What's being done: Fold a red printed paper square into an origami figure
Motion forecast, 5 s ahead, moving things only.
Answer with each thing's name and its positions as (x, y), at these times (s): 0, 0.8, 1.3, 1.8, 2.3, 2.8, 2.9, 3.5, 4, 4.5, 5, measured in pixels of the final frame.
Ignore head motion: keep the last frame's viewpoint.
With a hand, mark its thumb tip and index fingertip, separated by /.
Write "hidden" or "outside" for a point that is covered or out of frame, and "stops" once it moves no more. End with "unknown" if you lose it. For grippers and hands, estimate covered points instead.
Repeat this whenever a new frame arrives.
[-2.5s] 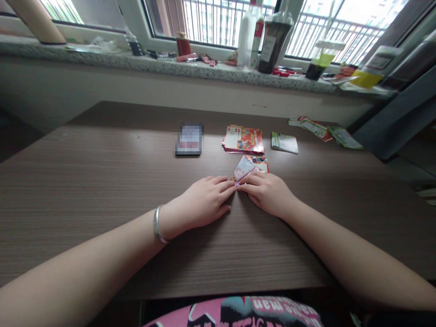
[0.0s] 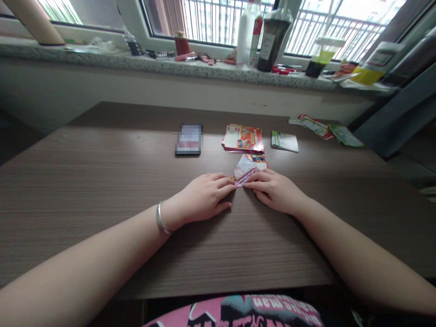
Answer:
left hand: (231, 205)/(239, 189) (231, 200)/(237, 190) (225, 198)/(229, 195) (216, 198)/(224, 198) (212, 191)/(220, 195) (223, 193)/(234, 191) (224, 193)/(234, 191) (222, 192)/(234, 190) (222, 194)/(233, 191) (220, 193)/(230, 192) (217, 189)/(221, 191)
right hand: (255, 190)/(243, 188) (250, 191)/(242, 189) (252, 190)/(242, 189) (252, 190)/(241, 188) (252, 190)/(242, 188) (245, 193)/(233, 189) (244, 194)/(232, 189) (251, 190)/(239, 187) (260, 184)/(253, 186) (271, 180)/(264, 185) (272, 180)/(267, 186)

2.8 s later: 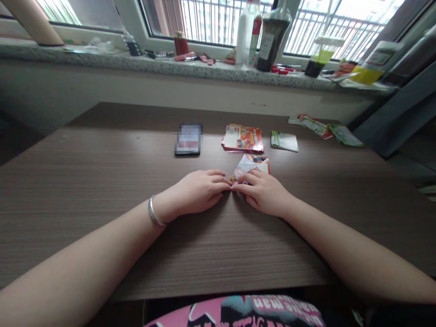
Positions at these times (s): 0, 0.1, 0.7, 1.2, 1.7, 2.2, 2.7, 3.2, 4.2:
red printed paper square: (248, 170) (248, 170) (248, 170) (249, 171) (247, 173) (241, 172) (239, 172) (238, 180) (236, 184)
left hand: (222, 193)/(234, 191) (224, 193)/(233, 191) (222, 192)/(234, 190) (222, 194)/(233, 191) (220, 193)/(230, 192) (216, 189)/(221, 191) (221, 190)/(225, 193) (230, 198)/(238, 188) (229, 200)/(231, 180)
right hand: (245, 193)/(232, 189) (244, 193)/(232, 189) (250, 190)/(239, 187) (259, 183)/(253, 186) (271, 180)/(263, 184) (271, 180)/(266, 185) (259, 180)/(249, 176) (254, 184)/(246, 181) (257, 176)/(249, 176)

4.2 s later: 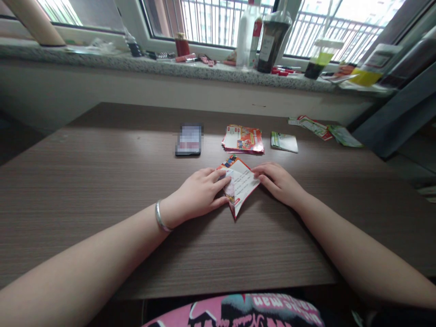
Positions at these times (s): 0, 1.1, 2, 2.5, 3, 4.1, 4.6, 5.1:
red printed paper square: (237, 183) (235, 184) (234, 180) (233, 178) (234, 183) (227, 179) stops
left hand: (231, 200)/(232, 179) (225, 187)/(231, 166) (224, 191)/(230, 183) (223, 189)/(225, 180) (227, 202)/(232, 192) (225, 189)/(223, 185) (227, 204)/(233, 184) (219, 220)/(230, 184)
right hand: (258, 176)/(250, 175) (247, 193)/(239, 192) (247, 198)/(242, 177) (248, 195)/(244, 178) (254, 180)/(250, 182) (244, 193)/(239, 188) (248, 191)/(241, 181) (246, 193)/(239, 186)

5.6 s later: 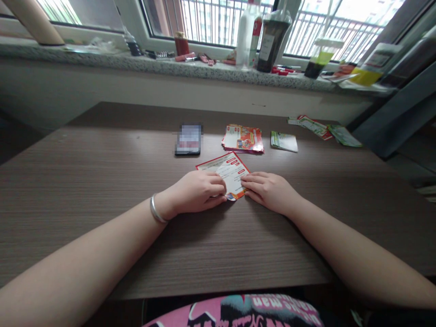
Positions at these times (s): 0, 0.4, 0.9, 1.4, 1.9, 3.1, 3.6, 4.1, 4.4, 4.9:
left hand: (227, 198)/(225, 198) (228, 194)/(222, 196) (225, 186)/(223, 189) (222, 183)/(217, 186) (220, 178)/(215, 183) (226, 190)/(233, 183) (225, 188)/(232, 181) (223, 189)/(232, 181) (224, 188)/(231, 181) (222, 188)/(227, 181)

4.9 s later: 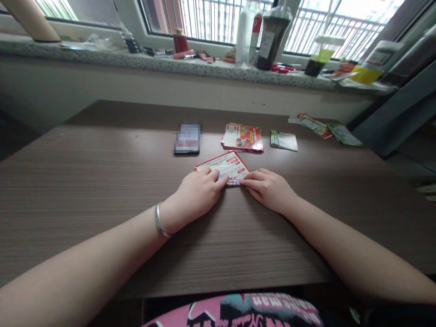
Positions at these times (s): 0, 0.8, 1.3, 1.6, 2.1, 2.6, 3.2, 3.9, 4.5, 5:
left hand: (221, 187)/(227, 180) (228, 195)/(233, 183) (228, 199)/(234, 185) (228, 200)/(235, 185) (228, 201)/(234, 186) (227, 202)/(234, 187) (227, 202)/(234, 185) (227, 192)/(232, 173) (223, 185)/(233, 179) (229, 194)/(236, 183)
right hand: (247, 188)/(239, 185) (247, 190)/(238, 186) (248, 191)/(240, 188) (247, 190)/(242, 189) (255, 187)/(255, 190) (262, 186)/(261, 189) (249, 190)/(242, 188) (253, 184)/(248, 183) (252, 185)/(246, 183) (249, 188)/(238, 185)

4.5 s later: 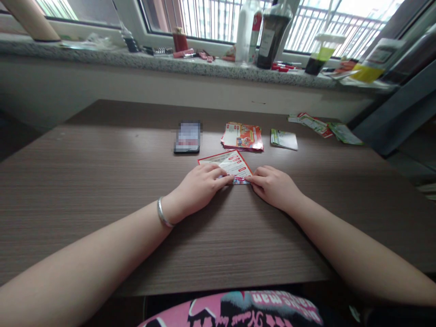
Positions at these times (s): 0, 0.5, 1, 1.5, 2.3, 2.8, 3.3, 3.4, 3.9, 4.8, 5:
red printed paper square: (230, 167) (227, 165) (228, 165) (228, 166) (227, 168) (227, 168) (227, 169) (228, 169) (230, 172) (232, 185) (233, 186)
left hand: (223, 183)/(233, 178) (229, 192)/(235, 181) (228, 193)/(238, 184) (222, 191)/(229, 184) (205, 189)/(215, 188) (204, 188)/(208, 189) (207, 185)/(204, 188) (209, 184)/(205, 187) (214, 181)/(210, 181) (226, 194)/(229, 177) (228, 204)/(231, 175)
right hand: (252, 184)/(246, 182) (248, 186)/(237, 184) (248, 188)/(237, 186) (248, 189)/(239, 186) (250, 188)/(239, 186) (251, 189)/(241, 187) (266, 187)/(258, 189) (266, 187)/(261, 189) (265, 177)/(257, 177) (253, 193)/(240, 190) (252, 195)/(239, 187)

